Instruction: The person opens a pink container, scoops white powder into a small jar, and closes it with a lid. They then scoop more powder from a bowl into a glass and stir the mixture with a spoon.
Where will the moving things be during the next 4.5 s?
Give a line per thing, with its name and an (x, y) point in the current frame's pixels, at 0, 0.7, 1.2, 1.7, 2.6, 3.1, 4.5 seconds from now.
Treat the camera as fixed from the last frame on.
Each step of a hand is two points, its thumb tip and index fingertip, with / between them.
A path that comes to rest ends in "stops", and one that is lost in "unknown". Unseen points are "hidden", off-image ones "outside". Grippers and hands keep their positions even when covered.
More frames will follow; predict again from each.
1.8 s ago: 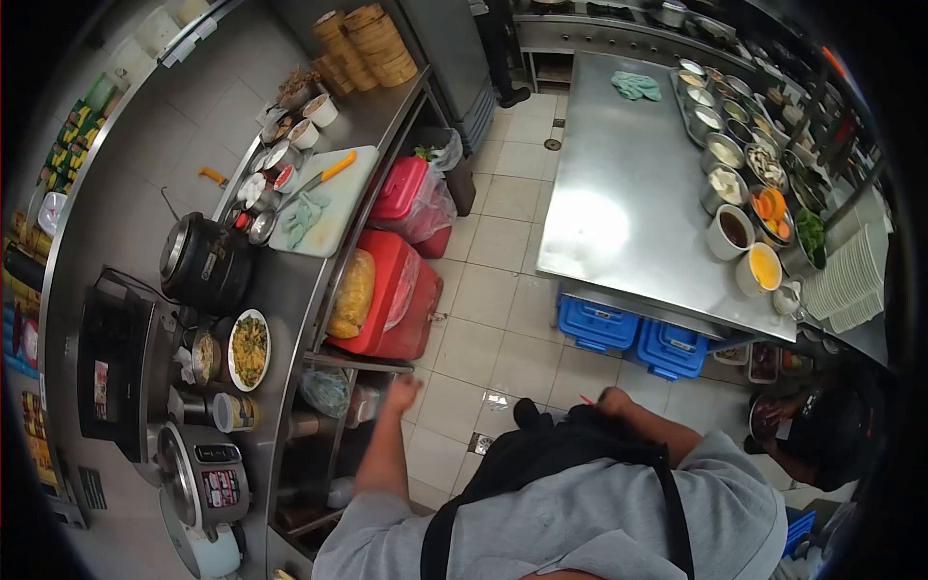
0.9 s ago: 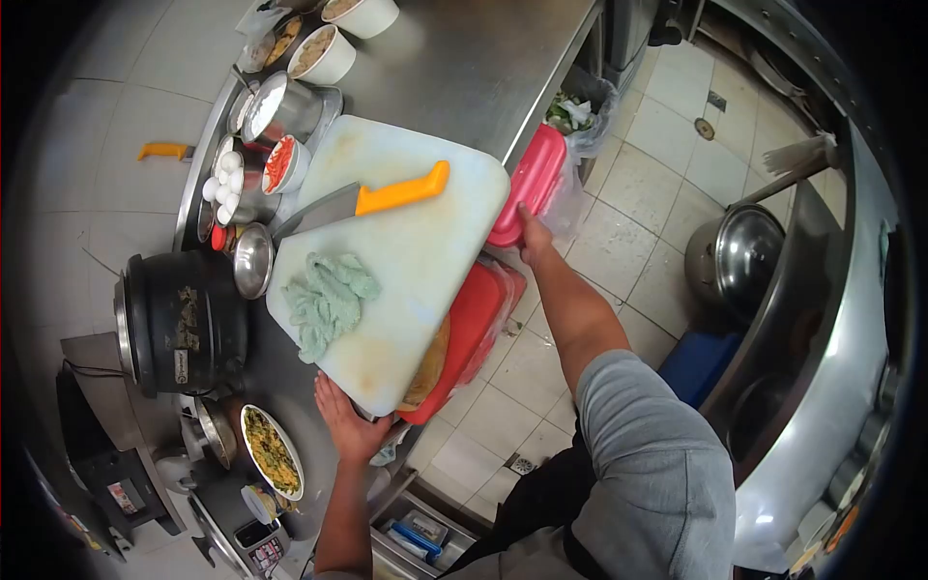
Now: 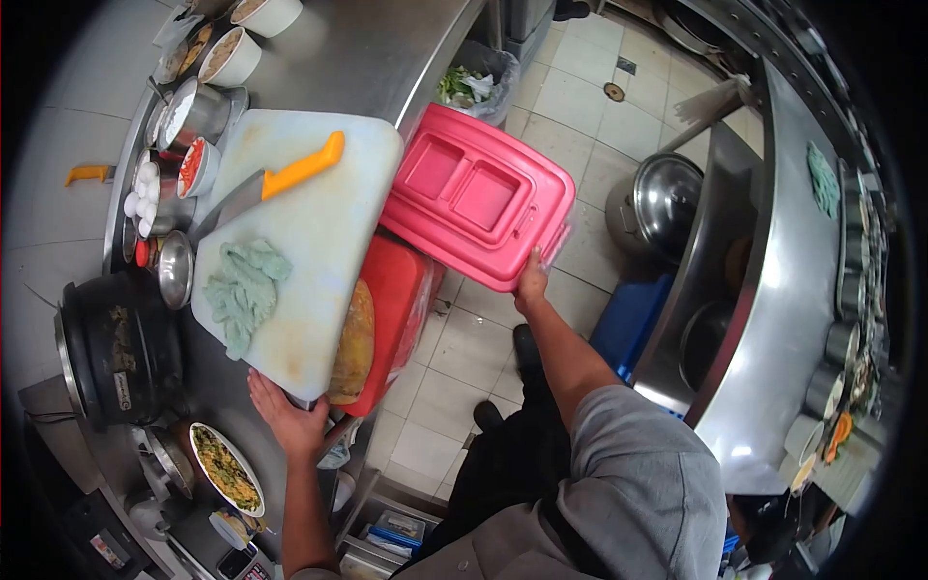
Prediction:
pink rectangular bin lid: (467, 191) (531, 396) (537, 401) (633, 448) (750, 393) stops
pink plastic-lined powder bin: (486, 225) (546, 358) stops
left hand: (319, 394)/(259, 367) (318, 391)/(256, 373) (313, 393)/(252, 375) (317, 393)/(257, 375) (325, 394)/(264, 374) (494, 528)/(481, 501) (624, 509)/(638, 485)
right hand: (535, 245)/(521, 253) (494, 427)/(503, 407) (538, 399)/(547, 391) (674, 418)/(692, 409) (772, 509)/(779, 503) (718, 423)/(726, 413) (623, 548)/(678, 522)

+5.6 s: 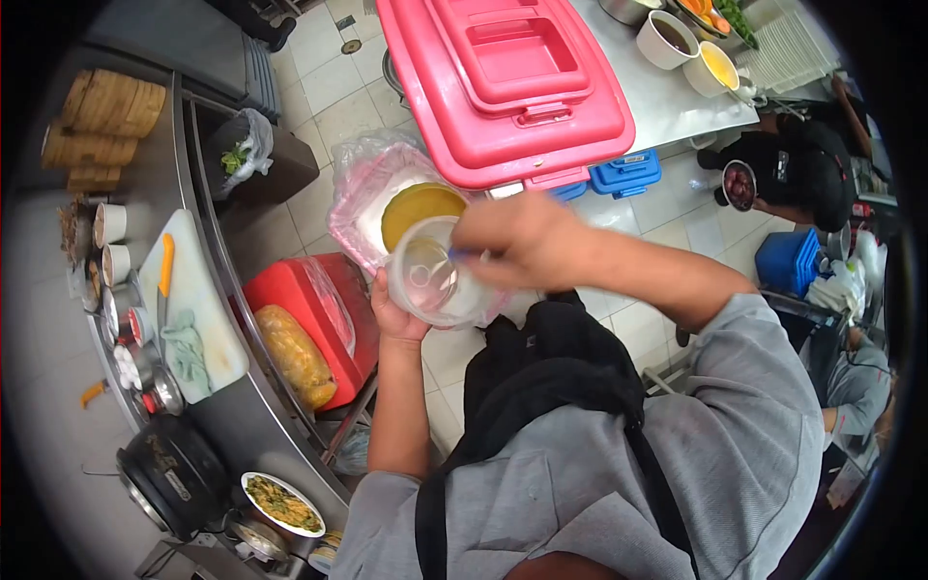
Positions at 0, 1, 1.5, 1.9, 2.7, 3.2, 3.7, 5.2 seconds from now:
clear plastic scoop: hidden (392, 246) (416, 254) (421, 247) (386, 226) (406, 253) (360, 259) (407, 260)
translucent plastic jar: (439, 271) (397, 415) (400, 413) (398, 409) (381, 387) (385, 268) (400, 258) (399, 267)
round yellow jar lid: (420, 212) (379, 381) (384, 378) (380, 373) (360, 354) (361, 240) (379, 225) (374, 238)
small blue spoon: (461, 255) (530, 58) stops
left hand: (377, 270)/(416, 241) (367, 416)/(378, 397) (370, 414)/(384, 393) (365, 409)/(381, 388) (345, 393)/(362, 369) (349, 274)/(364, 255) (358, 263)/(384, 240) (359, 271)/(380, 252)
right hand: (479, 255)/(470, 242) (398, 246)/(409, 259) (425, 278)/(445, 262) (442, 271)/(449, 259) (425, 245)/(428, 238) (458, 259)/(461, 243) (418, 262)/(425, 253) (448, 258)/(454, 246)

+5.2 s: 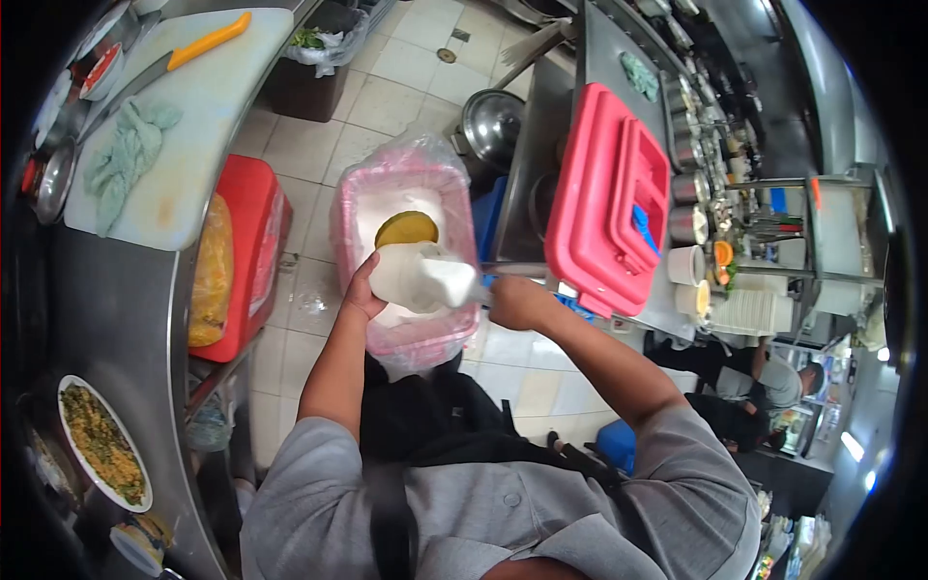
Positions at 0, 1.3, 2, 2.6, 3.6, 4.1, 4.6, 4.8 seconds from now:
clear plastic scoop: (452, 281) (375, 250) (466, 284) (513, 282) (386, 278) stops
translucent plastic jar: (407, 275) (299, 371) (420, 282) (421, 281) (535, 365) (664, 312) (675, 307) (676, 305)
round yellow jar lid: (407, 232) (287, 315) (414, 238) (404, 242) (609, 389) (697, 308) stops
left hand: (372, 250)/(394, 247) (255, 346)/(283, 328) (377, 259)/(405, 253) (370, 268)/(397, 259) (584, 366)/(592, 343) (671, 298)/(676, 304) (577, 349)/(566, 350) (516, 336)/(508, 333)
right hand: (498, 308)/(499, 300) (387, 274)/(392, 277) (514, 320)/(516, 307) (565, 350)/(572, 337) (610, 445)/(630, 406) (692, 333)/(713, 296) (687, 306)/(719, 277) (681, 226)/(694, 196)

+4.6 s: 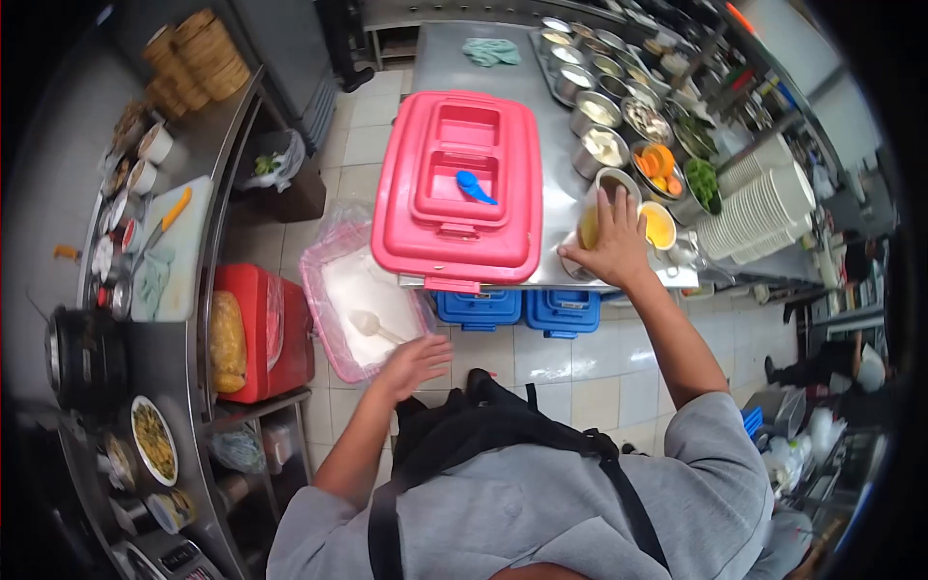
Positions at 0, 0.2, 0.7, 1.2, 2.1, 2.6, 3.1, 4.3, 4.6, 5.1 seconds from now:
pink rectangular bin lid: (461, 181) (459, 182) (397, 241) (333, 310) (352, 292) (349, 288) (354, 288) (285, 224) (268, 212) (255, 204)
pink plastic-lined powder bin: (362, 302) (362, 302) (362, 302) (362, 302) (362, 302) (362, 302) (370, 298) (305, 241) (288, 229) (291, 229)
small blue spoon: (474, 187) (474, 187) (474, 187) (474, 187) (474, 187) (339, 303) (403, 280) (294, 188) (259, 173) (336, 156)
left hand: (430, 332)/(448, 338) (370, 332)/(384, 334) (309, 379)/(316, 375) (237, 403)/(242, 401) (170, 363)/(175, 375) (171, 361)/(174, 372) (176, 364)/(179, 377) (177, 367)/(181, 379) (175, 362)/(178, 373) (166, 234)/(156, 223)
right hand: (565, 239)/(594, 182) (473, 161)/(476, 124) (364, 234)/(353, 218) (307, 304)/(299, 298) (331, 289)/(337, 280) (358, 315)/(362, 313) (392, 281)/(409, 276) (306, 197)/(312, 193) (277, 183)/(281, 179) (343, 164)/(350, 168)

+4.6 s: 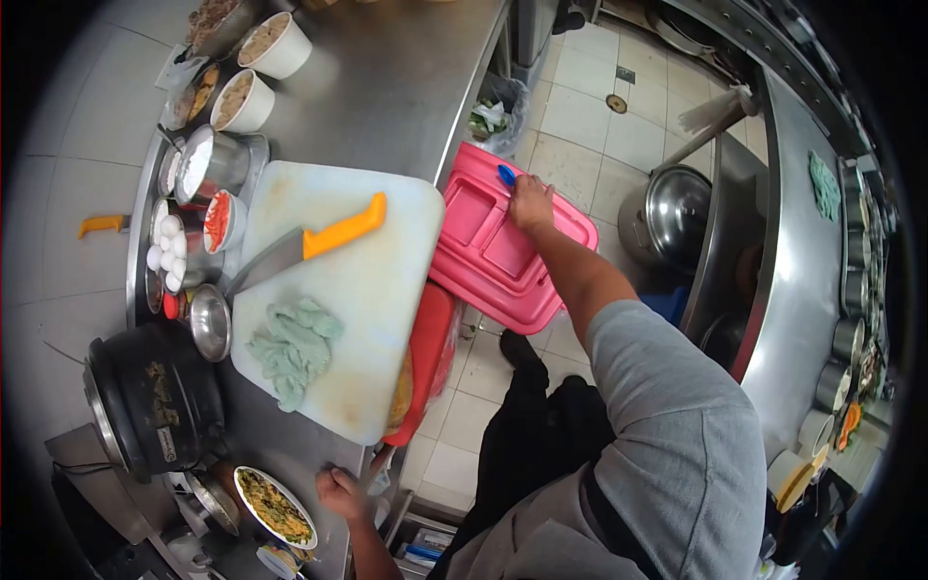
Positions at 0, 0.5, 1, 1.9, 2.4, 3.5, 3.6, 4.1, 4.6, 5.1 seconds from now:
pink rectangular bin lid: (497, 236) (478, 220) stops
round yellow jar lid: (796, 486) (796, 486) (796, 486) (796, 486) (796, 486) (796, 486) (796, 486) (801, 484) (803, 463) (822, 480)
small blue spoon: (508, 177) (618, 216) (725, 219) (730, 200) (723, 187) (738, 524) (770, 505) (775, 413) (746, 415) (807, 441)
left hand: (335, 468)/(337, 475) (346, 341)/(318, 316) (523, 198)/(489, 154) (513, 321)/(503, 290) (635, 348)/(633, 318) (765, 523)/(798, 492) (772, 512)/(806, 477) (802, 461)/(800, 464) (780, 459)/(775, 454) (823, 488)/(825, 487)
right hand: (516, 187)/(521, 181) (630, 216)/(633, 222) (753, 220)/(753, 216) (754, 213)/(754, 213) (762, 222)/(759, 218) (741, 566)/(741, 564) (770, 554)/(770, 552) (794, 505)/(821, 485) (794, 503)/(826, 467) (837, 502)/(847, 471)

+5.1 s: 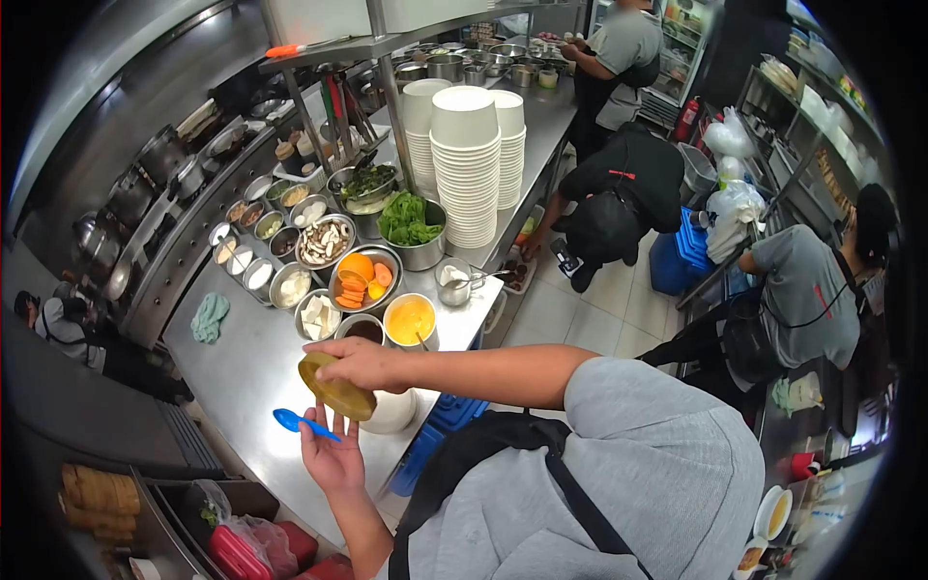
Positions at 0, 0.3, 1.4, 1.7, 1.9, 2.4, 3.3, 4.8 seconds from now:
round yellow jar lid: (336, 386) (316, 364) (344, 420) (343, 419) (338, 418) (335, 419) (339, 432) (372, 414)
small blue spoon: (300, 423) (288, 392) (382, 397) (392, 402) (399, 395) (405, 374) (454, 263) hidden
left hand: (299, 423)/(311, 407) (292, 391)/(301, 366) (377, 436)/(325, 418) (377, 435)/(323, 416) (376, 434)/(322, 415) (375, 435)/(319, 414) (378, 444)/(321, 428) (391, 439)/(348, 408)
right hand: (320, 376)/(306, 350) (340, 366)/(332, 334) (395, 385)/(401, 386) (411, 384)/(416, 390) (424, 378)/(425, 382) (440, 358)/(437, 360) (473, 251)/(473, 250) (375, 448)/(332, 412)

